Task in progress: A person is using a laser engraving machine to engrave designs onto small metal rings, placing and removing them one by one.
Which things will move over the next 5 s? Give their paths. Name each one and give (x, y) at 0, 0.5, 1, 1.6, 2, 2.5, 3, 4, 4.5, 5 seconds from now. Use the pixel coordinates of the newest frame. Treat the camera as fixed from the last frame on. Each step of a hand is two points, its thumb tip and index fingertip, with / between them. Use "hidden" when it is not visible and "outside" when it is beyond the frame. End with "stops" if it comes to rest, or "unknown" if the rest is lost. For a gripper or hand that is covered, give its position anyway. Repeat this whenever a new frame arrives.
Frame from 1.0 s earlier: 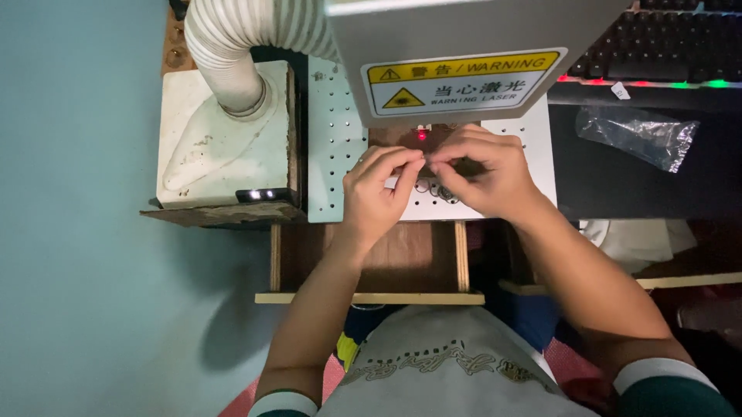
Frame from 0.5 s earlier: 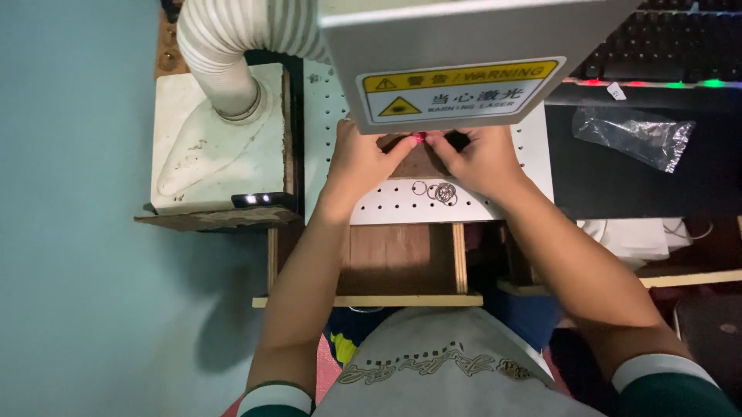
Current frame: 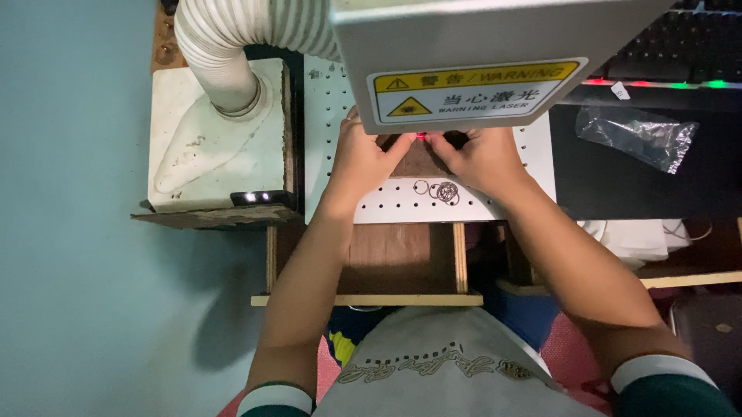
left hand: (408, 129)/(409, 111) (412, 127)/(413, 112) (411, 129)/(413, 115) (408, 131)/(411, 124) (411, 128)/(413, 125) (411, 133)/(414, 126) (412, 133)/(415, 128) (392, 185)/(358, 129) (394, 181)/(362, 121) (398, 183)/(362, 124)
right hand: (426, 125)/(439, 127) (423, 131)/(422, 127) (425, 126)/(426, 127) (425, 130)/(428, 125) (430, 135)/(432, 130) (429, 133)/(428, 128) (429, 131)/(428, 127) (468, 183)/(474, 135) stops

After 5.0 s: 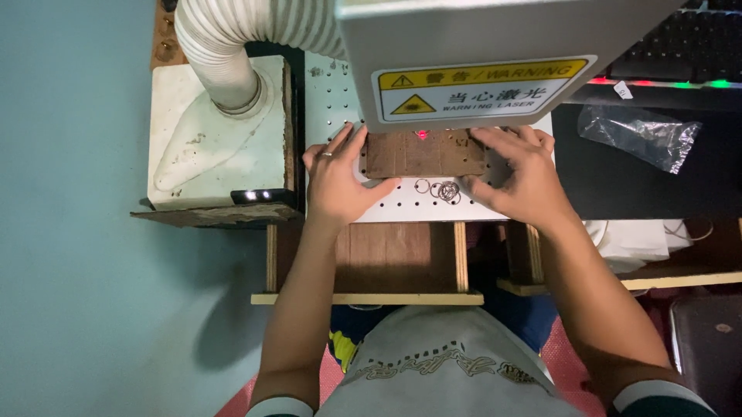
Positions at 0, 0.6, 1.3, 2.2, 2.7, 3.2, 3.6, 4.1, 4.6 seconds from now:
small metal ring: (422, 134) (422, 134) (422, 134) (422, 134) (422, 134) (428, 126) (454, 128) hidden hidden
small metal ring: (422, 185) (422, 185) (422, 185) (422, 185) (422, 185) (422, 185) (417, 189) (423, 172) (422, 136)
left hand: (399, 183)/(364, 123) (401, 181)/(363, 122) (403, 183)/(359, 124) (402, 182)/(360, 117) (403, 192)/(354, 117) (421, 202)/(422, 201) (417, 195)/(412, 196) (408, 176)/(414, 168) (408, 131)/(408, 112)
right hand: (469, 183)/(473, 134) (472, 182)/(472, 135) (475, 183)/(475, 137) (475, 181)/(482, 130) (500, 134)/(500, 109) (439, 120)/(437, 111) (464, 116)/(464, 103) (430, 173)/(437, 167) (428, 124)/(440, 114)

